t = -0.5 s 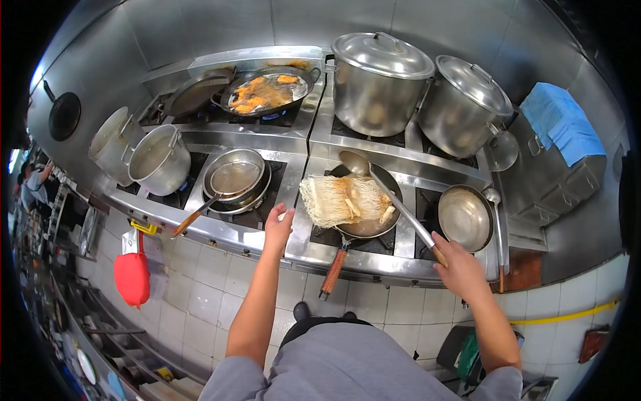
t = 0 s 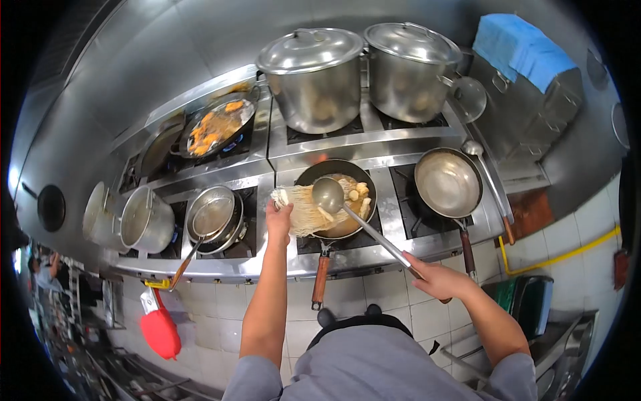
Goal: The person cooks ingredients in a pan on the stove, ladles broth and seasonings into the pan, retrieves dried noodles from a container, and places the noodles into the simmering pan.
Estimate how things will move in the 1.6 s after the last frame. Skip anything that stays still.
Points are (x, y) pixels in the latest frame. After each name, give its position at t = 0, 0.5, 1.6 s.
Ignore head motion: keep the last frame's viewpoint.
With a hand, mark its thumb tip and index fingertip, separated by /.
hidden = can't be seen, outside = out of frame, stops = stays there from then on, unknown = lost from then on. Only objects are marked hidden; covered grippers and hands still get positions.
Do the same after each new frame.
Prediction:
long steel ladle with wooden handle: (375, 235) (381, 238) (397, 211)
block of dried noodles: (304, 209) (323, 181) (325, 188)
left hand: (290, 201)/(277, 195) (343, 187)/(325, 168) (325, 197)/(320, 175)
right hand: (415, 281)/(408, 247) (413, 283)/(406, 251) (434, 260)/(428, 229)

